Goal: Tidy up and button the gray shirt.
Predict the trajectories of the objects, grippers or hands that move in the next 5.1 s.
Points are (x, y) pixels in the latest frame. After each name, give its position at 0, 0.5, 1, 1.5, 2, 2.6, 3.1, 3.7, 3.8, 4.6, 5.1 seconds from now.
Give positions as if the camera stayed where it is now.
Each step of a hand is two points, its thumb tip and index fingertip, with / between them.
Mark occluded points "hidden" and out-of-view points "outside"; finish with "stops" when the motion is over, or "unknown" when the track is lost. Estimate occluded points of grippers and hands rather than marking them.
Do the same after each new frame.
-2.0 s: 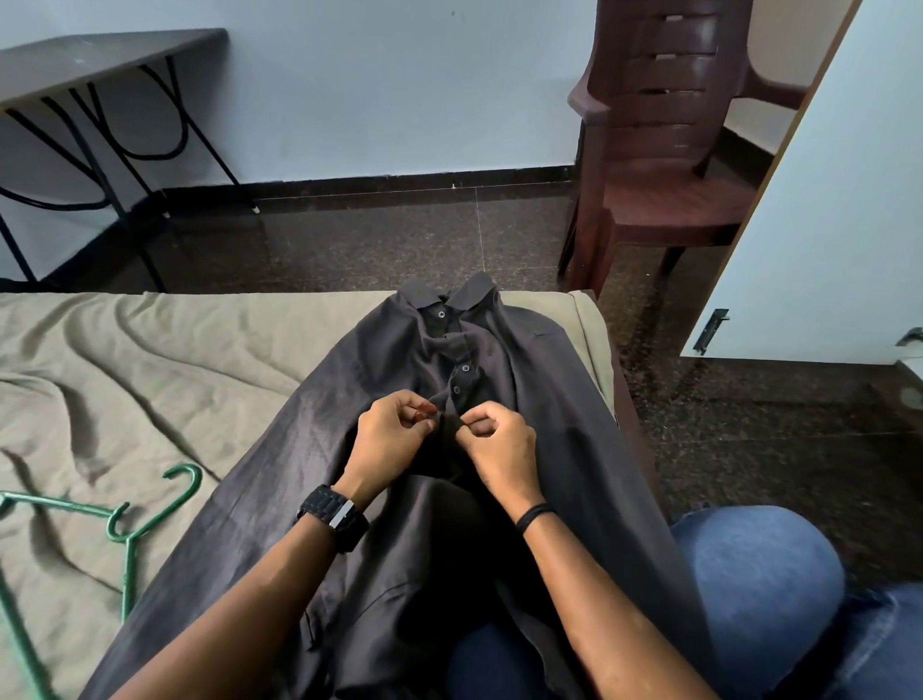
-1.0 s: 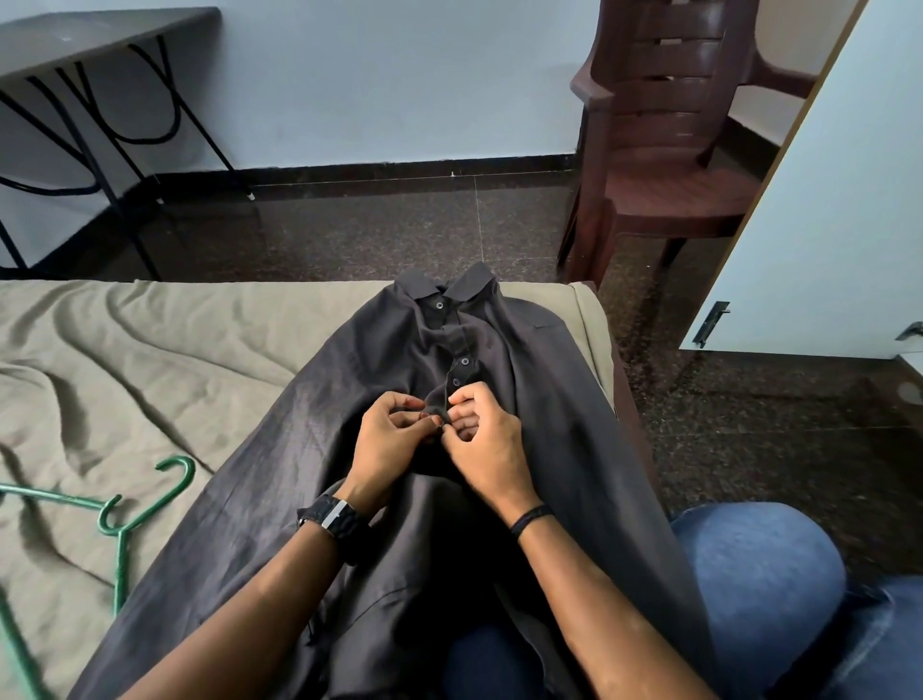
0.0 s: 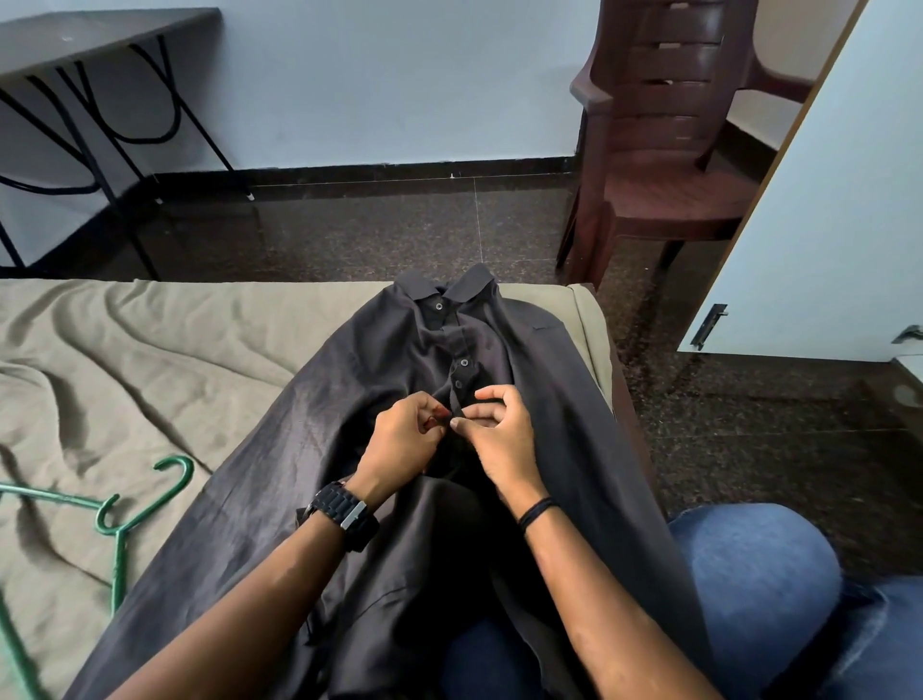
dark gray button-up shirt: (437, 479) (438, 480) (437, 481) (438, 481) (437, 481) (437, 480) (437, 480) (436, 481) (436, 481) (436, 477) (440, 449)
left hand: (439, 426)/(447, 419) (442, 432)/(435, 415) (442, 429)/(428, 415) (439, 420)/(419, 412) (437, 415)/(423, 406) (441, 414)/(432, 409) (447, 411)/(440, 406) (433, 409)/(414, 394) (433, 411)/(415, 394) (441, 400)/(417, 391) (461, 315)/(446, 310)
right hand: (450, 422)/(475, 397) (452, 431)/(456, 406) (445, 427)/(467, 399) (451, 428)/(459, 399) (446, 421)/(467, 399) (457, 415)/(475, 405) (462, 412)/(481, 406) (448, 413)/(470, 395) (448, 413)/(469, 394) (458, 401)/(453, 397) (484, 301)/(475, 301)

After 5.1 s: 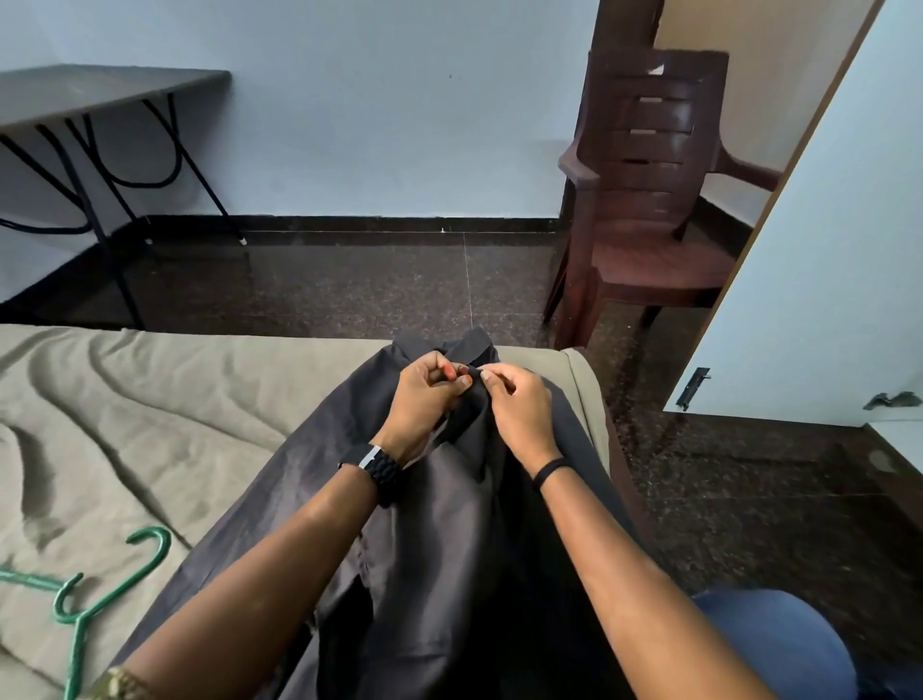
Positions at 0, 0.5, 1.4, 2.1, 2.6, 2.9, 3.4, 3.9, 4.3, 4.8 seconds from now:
dark gray button-up shirt: (440, 527) (431, 541) (430, 550) (438, 553) (440, 554) (442, 558) (442, 562) stops
left hand: (464, 385)/(451, 382) (462, 469)/(465, 431) (431, 503)/(438, 492) (451, 496)/(444, 497) (458, 494)/(455, 499) (465, 496)/(460, 500) (458, 481)/(465, 492) (458, 480)/(466, 491) (466, 480)/(477, 491) (458, 473)/(466, 494)
right hand: (488, 371)/(478, 371) (448, 492)/(459, 469) (455, 506)/(464, 498) (485, 495)/(478, 484) (456, 487)/(464, 497) (467, 493)/(470, 497) (474, 487)/(483, 466) (476, 487)/(485, 471) (476, 487)/(489, 467) (469, 490)/(490, 460)

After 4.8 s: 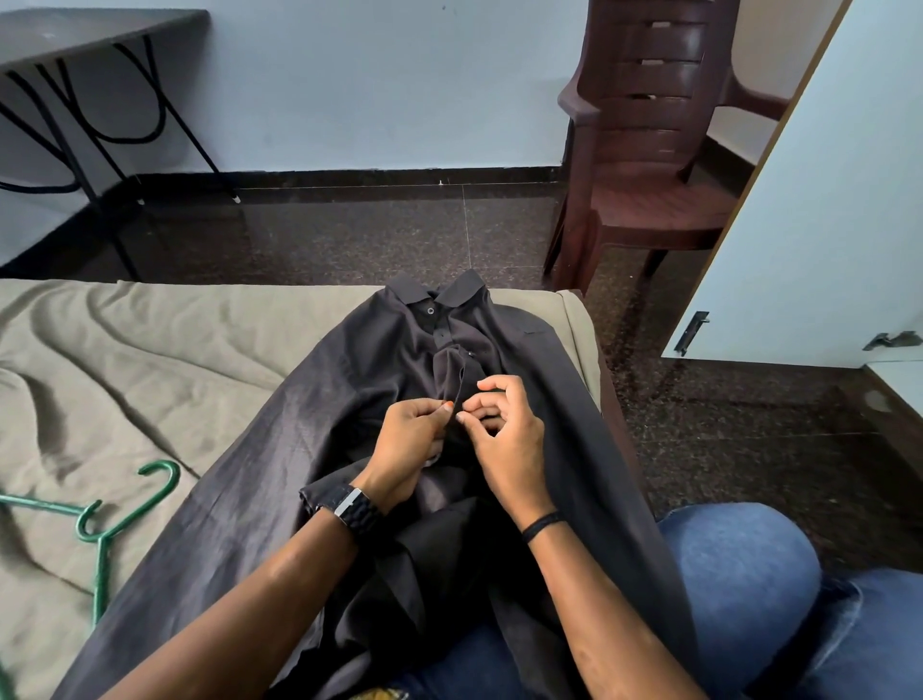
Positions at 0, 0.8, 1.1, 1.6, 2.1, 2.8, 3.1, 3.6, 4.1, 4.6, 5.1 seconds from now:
left hand: (449, 402)/(456, 421) (457, 379)/(466, 386) (488, 356)/(496, 354) (452, 404)/(481, 366) (433, 420)/(448, 412) (455, 417)/(456, 417) (474, 417)/(470, 422) (463, 409)/(465, 416) (464, 410)/(471, 417) (466, 406)/(472, 415) (470, 406)/(479, 412)
right hand: (459, 416)/(478, 387) (481, 393)/(502, 372) (468, 416)/(485, 402) (467, 501)/(438, 518) (459, 436)/(467, 436) (480, 424)/(491, 432) (484, 410)/(486, 422) (473, 414)/(478, 422) (478, 418)/(481, 413) (482, 413)/(476, 414) (474, 411)/(474, 415)

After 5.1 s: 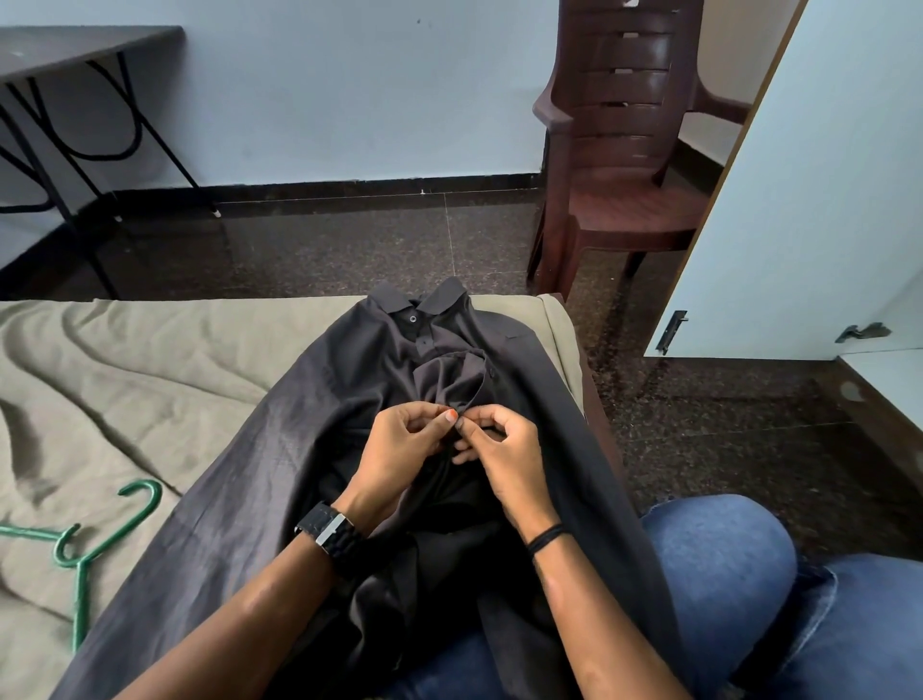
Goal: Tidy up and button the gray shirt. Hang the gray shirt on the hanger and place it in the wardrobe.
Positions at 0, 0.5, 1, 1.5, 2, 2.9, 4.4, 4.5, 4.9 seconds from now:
dark gray button-up shirt: (417, 491) (415, 493) (415, 491) (401, 501) (393, 511) (373, 518) (374, 453) (374, 453) (410, 448)
green plastic hanger: (53, 576) (53, 576) (53, 576) (53, 576) (53, 576) (53, 576) (186, 281) (260, 288) (467, 313)
left hand: (452, 412)/(462, 418) (444, 415)/(455, 419) (446, 415)/(451, 404) (397, 466)/(415, 445) (393, 458)/(377, 455) (281, 449)/(290, 446) (148, 369)/(154, 354) (256, 371)/(256, 367) (403, 364)/(410, 357)
right hand: (457, 417)/(456, 421) (458, 417)/(457, 425) (453, 428)/(446, 432) (432, 458)/(412, 449) (427, 459)/(430, 430) (352, 449)/(340, 455) (227, 321)/(206, 303) (306, 313)/(285, 300) (491, 280)/(491, 276)

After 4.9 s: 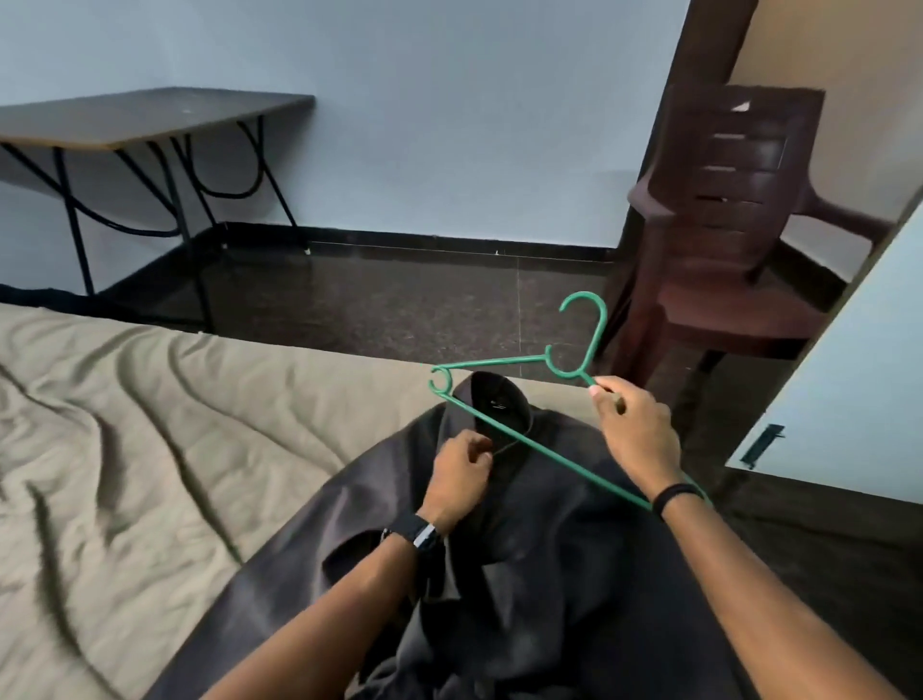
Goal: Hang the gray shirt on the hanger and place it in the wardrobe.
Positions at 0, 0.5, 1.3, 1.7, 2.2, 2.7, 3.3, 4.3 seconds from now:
dark gray button-up shirt: (483, 556) (492, 534) (488, 513) (468, 501) (459, 510) (468, 503) (483, 492) (473, 478)
green plastic hanger: (560, 411) (633, 405) (549, 398) (475, 394) (461, 384) (446, 374) (459, 376) (475, 366)
left hand: (485, 457)/(492, 449) (458, 423)/(480, 385) (473, 399)/(472, 387) (459, 368)/(461, 359) (432, 361)/(454, 350) (410, 353)/(445, 341) (447, 347)/(445, 354) (470, 333)/(441, 338)
right hand: (596, 387)/(593, 380) (668, 379)/(664, 369) (585, 376)/(579, 366) (509, 367)/(506, 367) (515, 429)/(533, 442) (565, 420)/(558, 403) (609, 377)/(605, 372) (622, 366)/(596, 357)

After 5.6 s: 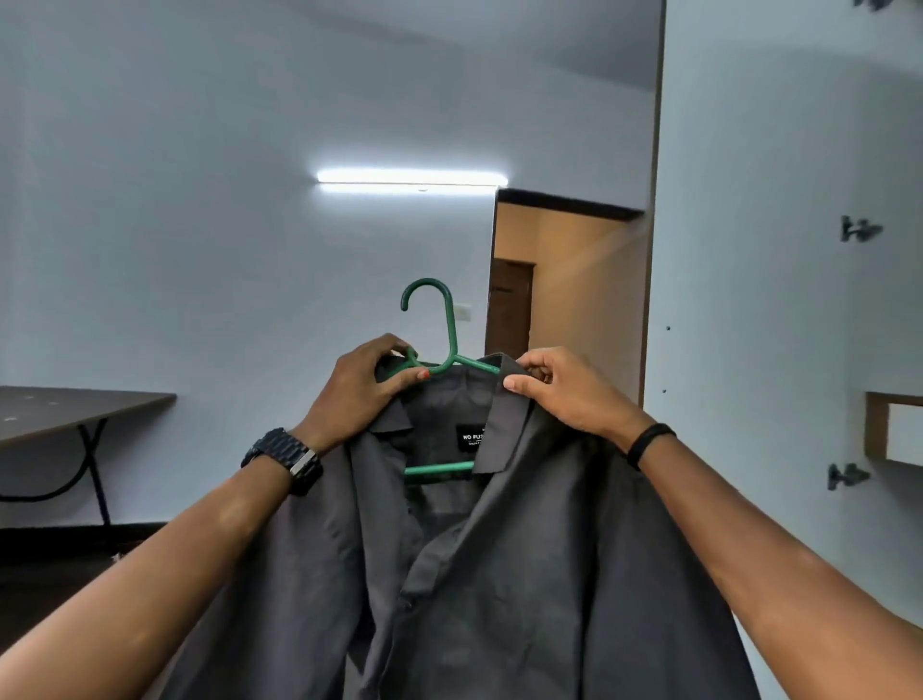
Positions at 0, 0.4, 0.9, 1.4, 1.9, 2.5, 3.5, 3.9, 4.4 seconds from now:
dark gray button-up shirt: (461, 563) (460, 538) (474, 497) (495, 470) (483, 460) (498, 465) (500, 468) (525, 457) (481, 470)
green plastic hanger: (438, 408) (457, 386) (479, 338) (526, 311) (516, 295) (529, 309) (531, 324) (551, 318) (510, 296)
left hand: (425, 370)/(415, 361) (403, 353)/(403, 358) (397, 307)/(389, 338) (363, 298)/(350, 349) (349, 367)/(353, 379) (374, 295)/(364, 344) (453, 286)/(455, 309) (469, 229)/(485, 275) (450, 240)/(457, 226)
right hand: (503, 377)/(506, 386) (504, 352)/(509, 358) (496, 285)/(496, 279) (549, 263)/(545, 261) (538, 247)/(525, 242) (551, 260)/(551, 276) (549, 289)/(546, 278) (579, 276)/(588, 271) (586, 275)/(573, 253)

